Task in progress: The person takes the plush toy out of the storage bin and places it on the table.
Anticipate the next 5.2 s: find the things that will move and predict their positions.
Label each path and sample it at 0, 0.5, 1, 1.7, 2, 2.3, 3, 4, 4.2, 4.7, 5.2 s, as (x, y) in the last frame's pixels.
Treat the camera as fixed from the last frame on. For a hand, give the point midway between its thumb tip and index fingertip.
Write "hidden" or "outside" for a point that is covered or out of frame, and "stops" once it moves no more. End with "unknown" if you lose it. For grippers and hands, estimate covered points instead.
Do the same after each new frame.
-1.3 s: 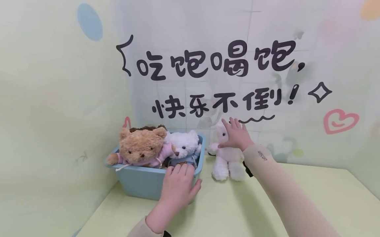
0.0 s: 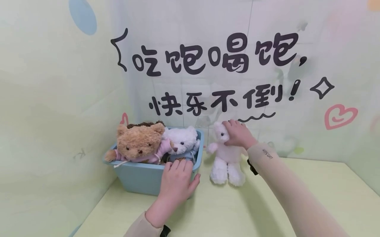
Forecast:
pinkish-white fluffy plush toy: (227, 153) (230, 132) (220, 104) (184, 123) (183, 134) (186, 135) (183, 143) (169, 154) (168, 153) (176, 150) (181, 148)
left hand: (189, 173) (193, 170) (193, 170) (192, 170) (192, 170) (192, 169) (192, 169) (193, 168) (192, 169) (192, 168) (202, 168)
right hand: (218, 133) (219, 110) (217, 81) (184, 99) (180, 114) (178, 115) (174, 131) (163, 149) (162, 150) (155, 143) (166, 137)

